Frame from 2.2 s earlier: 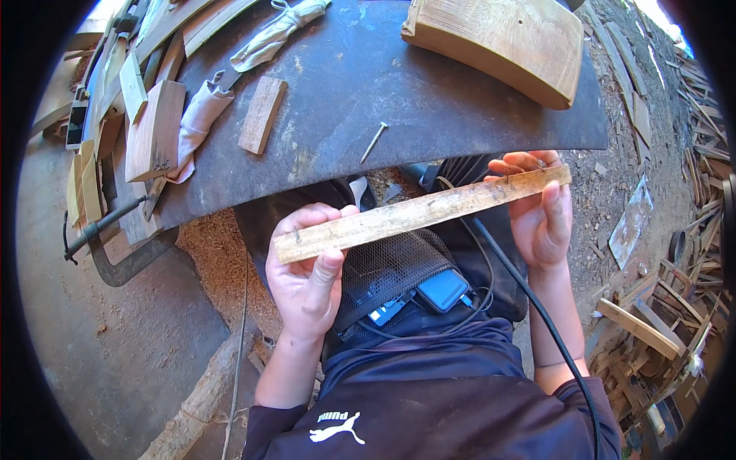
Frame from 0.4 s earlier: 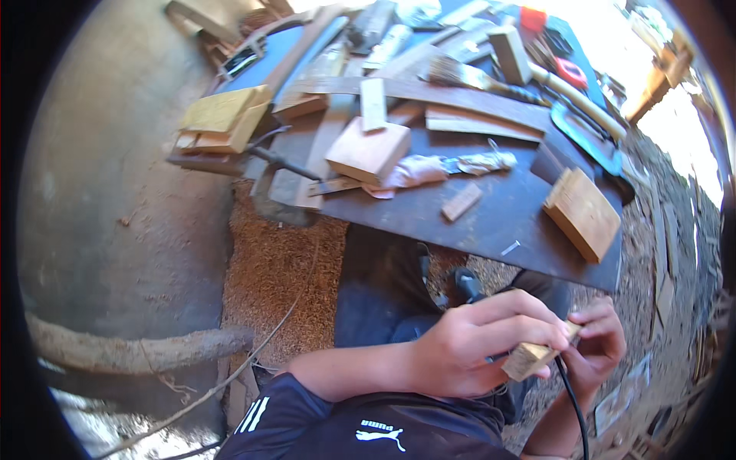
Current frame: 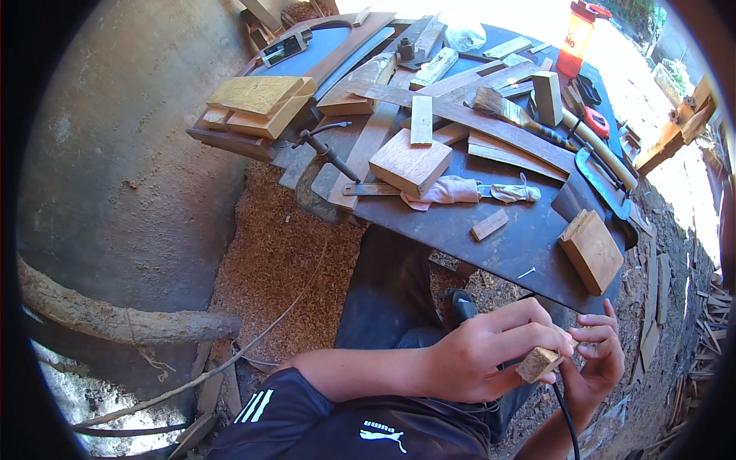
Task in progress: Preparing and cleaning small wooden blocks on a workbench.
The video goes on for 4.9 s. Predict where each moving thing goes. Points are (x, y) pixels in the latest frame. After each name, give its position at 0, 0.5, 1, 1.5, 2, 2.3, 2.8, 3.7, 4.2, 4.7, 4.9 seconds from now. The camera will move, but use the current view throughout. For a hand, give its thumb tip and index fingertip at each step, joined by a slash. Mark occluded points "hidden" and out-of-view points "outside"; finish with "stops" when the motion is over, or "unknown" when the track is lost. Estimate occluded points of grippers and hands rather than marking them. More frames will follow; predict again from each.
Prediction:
long wooden strip with nails: (547, 359) (542, 353) (518, 424) (517, 425) (519, 407) (517, 398) (532, 338) (519, 334) (518, 329) (524, 336) (531, 340)
left hand: (547, 382)/(567, 349) (542, 374)/(559, 338) (513, 418)/(535, 417) (501, 423)/(526, 425) (504, 404)/(529, 409) (501, 401)/(534, 401) (523, 363)/(537, 326) (501, 333)/(505, 304) (494, 327)/(499, 298) (478, 322)/(480, 286) (484, 325)/(486, 291)
right hand: (559, 350)/(583, 356) (552, 346)/(575, 355) (545, 407)/(543, 380) (534, 422)/(526, 401) (526, 412)/(521, 392) (527, 403)/(524, 381) (542, 364)/(558, 338) (546, 346)/(557, 340) (540, 347)/(559, 332) (529, 349)/(547, 334) (535, 352)/(551, 338)

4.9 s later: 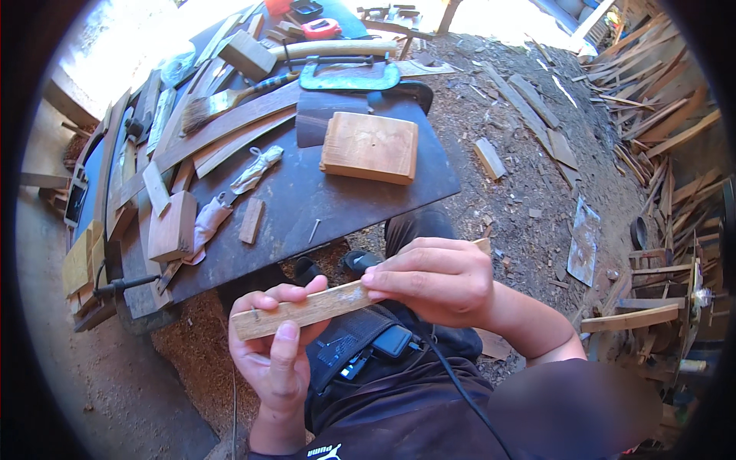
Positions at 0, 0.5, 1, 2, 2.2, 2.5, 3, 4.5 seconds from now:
long wooden strip with nails: (354, 296) (270, 308) (191, 288) (176, 300) (183, 318) (174, 340) (174, 349) (194, 348)
thick grooved wooden block: (370, 147) (370, 147) (370, 147) (357, 155) (335, 171) (309, 215) (314, 230) (351, 214)
left hand: (288, 325)/(268, 295) (176, 416)/(135, 354) (153, 345)/(124, 311) (159, 352)/(135, 321) (167, 381)/(151, 362) (163, 440)/(159, 375) (169, 427)/(163, 379) (182, 435)/(177, 389)
right hand: (379, 296)/(371, 278) (393, 241)/(386, 196) (377, 103)/(371, 81) (361, 179)/(348, 120) (339, 204)/(318, 132) (317, 245)/(293, 178) (321, 255)/(302, 195) (351, 236)/(335, 186)

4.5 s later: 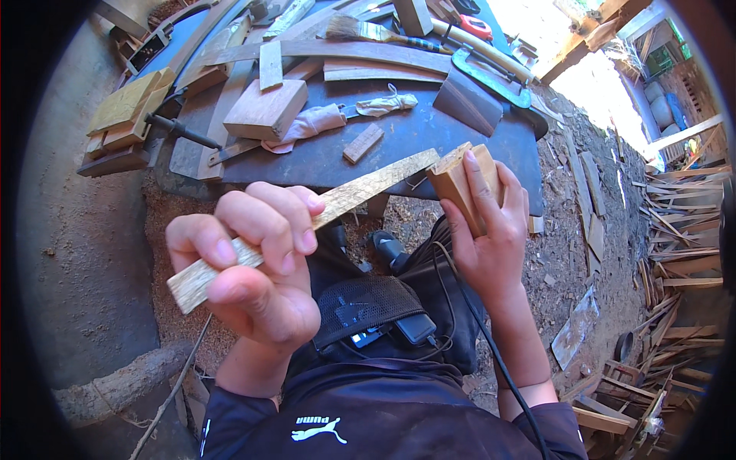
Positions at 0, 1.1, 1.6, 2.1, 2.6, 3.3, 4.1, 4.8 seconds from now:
long wooden strip with nails: (329, 207) (433, 272) (485, 220) (545, 134) (583, 111) (592, 82) (612, 93) (609, 72)
thick grooved wooden block: (465, 186) (512, 273) (576, 160) (601, 123) (625, 118) (644, 134) (635, 138) (647, 134)
left hand: (223, 320)/(241, 253) (420, 281)/(452, 230) (492, 216)/(521, 190) (488, 155)/(551, 103) (538, 154)/(569, 111) (543, 123)/(564, 88) (562, 133)/(599, 93) (556, 116)/(566, 76)
right hand: (448, 206)/(466, 157) (480, 336)/(541, 219) (517, 243)/(628, 100) (494, 169)/(624, 43) (585, 129)/(641, 56) (601, 95)/(673, 77) (629, 119)/(670, 61) unknown

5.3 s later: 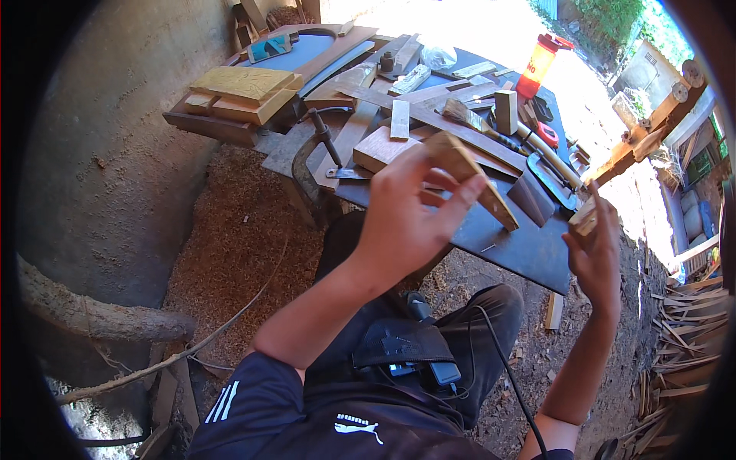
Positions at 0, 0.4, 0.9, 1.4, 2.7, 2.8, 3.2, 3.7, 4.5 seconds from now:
long wooden strip with nails: (476, 182) (440, 190) (439, 198) (446, 205) (439, 207) (439, 206) (441, 208) (463, 223) (483, 283)
thick grooved wooden block: (585, 219) (555, 229) (557, 232) (556, 232) (556, 234) (556, 234) (557, 234) (560, 231) (560, 242)
left hand: (488, 188)/(476, 166) (421, 181)/(404, 156) (406, 193)/(393, 168) (416, 216)/(399, 188) (396, 218)/(389, 197) (394, 217)/(387, 197) (392, 213)/(386, 196) (357, 199)/(361, 185) (358, 259)/(368, 211)
right hand: (570, 241)/(594, 186) (553, 247)/(566, 190) (551, 241)/(568, 203) (550, 236)/(557, 214) unknown

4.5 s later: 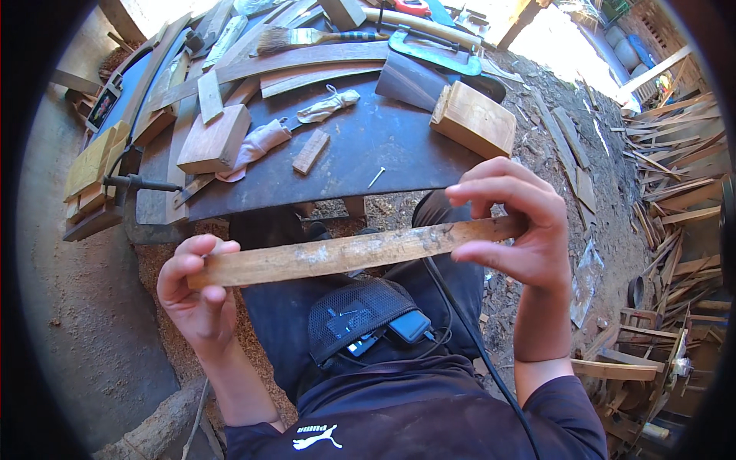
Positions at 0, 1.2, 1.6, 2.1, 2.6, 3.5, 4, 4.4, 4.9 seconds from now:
long wooden strip with nails: (362, 251) (352, 254) (343, 230) (338, 248) (337, 261) (276, 226) (264, 246) (153, 280) (236, 267)
left hand: (209, 307)/(189, 246) (239, 280)/(233, 213) (246, 257)/(239, 217) (257, 300)/(235, 244) (281, 314)/(258, 257) (224, 314)/(205, 259) (221, 342)/(221, 287) (152, 442)/(113, 359) (134, 382)/(192, 372)
right hand: (452, 258)/(454, 195) (457, 276)/(462, 232) (455, 230)/(449, 202) (444, 235)/(442, 208) (441, 240)/(438, 214) (441, 198)/(439, 172) (432, 188)/(429, 176) (437, 178)/(435, 171) (434, 177)/(432, 171)

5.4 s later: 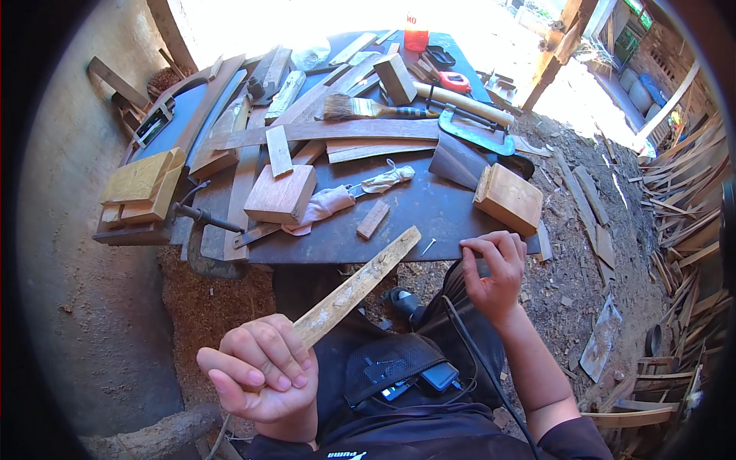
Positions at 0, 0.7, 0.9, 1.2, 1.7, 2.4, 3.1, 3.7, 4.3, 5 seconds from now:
long wooden strip with nails: (343, 299) (338, 294) (340, 291) (340, 290) (344, 287) (371, 291) (365, 283) (353, 278) (332, 270) (321, 265)
left hand: (199, 372)/(250, 379) (186, 355)/(235, 374) (185, 355)/(233, 375) (182, 352)/(230, 373) (190, 362)/(234, 380) (248, 423)/(269, 414) (210, 385)/(246, 397) (171, 340)/(217, 367) (143, 335)/(192, 337) (141, 320)/(183, 318)
right hand: (469, 250)/(469, 245) (410, 243)/(409, 235) (408, 242)/(409, 237) (408, 244)/(404, 236) (407, 244)/(405, 239) (416, 246)/(415, 236) (416, 255)/(408, 243) (408, 256)/(417, 251) (390, 253)/(397, 242) (386, 251)/(386, 239)

